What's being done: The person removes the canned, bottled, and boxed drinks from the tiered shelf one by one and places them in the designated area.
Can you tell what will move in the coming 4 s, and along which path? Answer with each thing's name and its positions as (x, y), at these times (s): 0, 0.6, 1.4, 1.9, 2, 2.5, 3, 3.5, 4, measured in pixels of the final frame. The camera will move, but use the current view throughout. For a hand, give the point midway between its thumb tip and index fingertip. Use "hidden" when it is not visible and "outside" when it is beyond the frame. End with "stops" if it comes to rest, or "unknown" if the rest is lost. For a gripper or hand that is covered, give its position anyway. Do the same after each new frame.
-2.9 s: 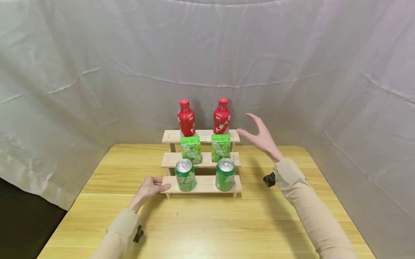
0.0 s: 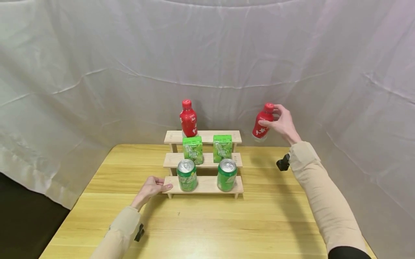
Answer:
red drink bottle: (263, 122) (272, 140) (274, 156) stops
right hand: (265, 114) (274, 132) (277, 149) (277, 151) (276, 151) (278, 151) (274, 143) (266, 126) (242, 113)

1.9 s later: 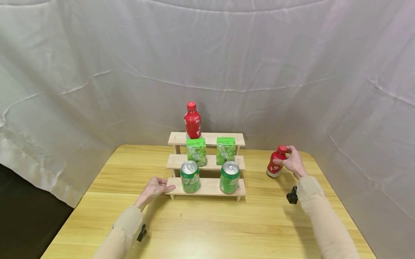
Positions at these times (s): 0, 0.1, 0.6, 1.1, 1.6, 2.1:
right hand: (280, 154) (279, 155) (281, 155) (277, 146) (270, 129) (246, 115)

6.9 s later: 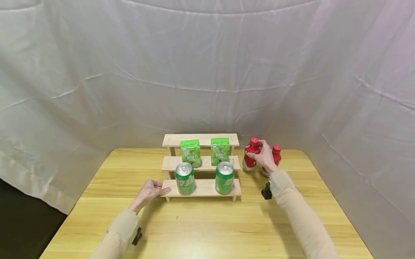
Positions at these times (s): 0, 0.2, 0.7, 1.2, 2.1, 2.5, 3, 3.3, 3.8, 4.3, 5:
green juice box: (220, 151) (220, 151) (220, 151) (220, 151) (220, 151) (220, 151) (220, 151) (220, 151) (221, 152) (226, 150) (245, 153)
right hand: (254, 147) (253, 149) (254, 152) (255, 152) (240, 140) (228, 140) (223, 141) (222, 141) (224, 142) (231, 141) (251, 144)

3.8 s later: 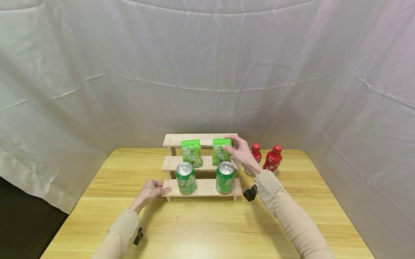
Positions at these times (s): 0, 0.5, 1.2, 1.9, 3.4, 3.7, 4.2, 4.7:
green juice box: (222, 152) (227, 149) (245, 153) (273, 166) (277, 177) stops
right hand: (225, 142) (232, 141) (252, 144) (280, 159) (283, 168) (284, 169) (285, 166) (284, 154)

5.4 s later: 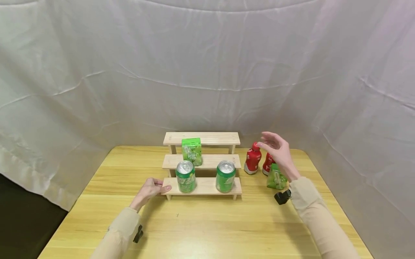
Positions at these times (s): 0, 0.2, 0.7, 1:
right hand: (261, 139) (249, 137) (220, 137) (207, 139)

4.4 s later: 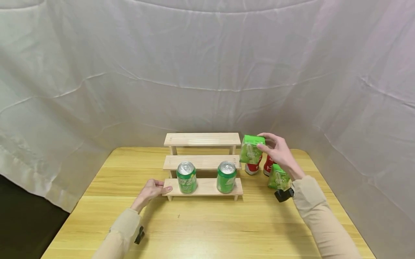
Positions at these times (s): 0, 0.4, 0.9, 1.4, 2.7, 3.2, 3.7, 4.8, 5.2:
green juice box: (252, 150) (257, 157) (256, 167) (255, 174) stops
right hand: (258, 141) (263, 149) (261, 159) (259, 164) (264, 166) (264, 165) (253, 165) (228, 171) (226, 171)

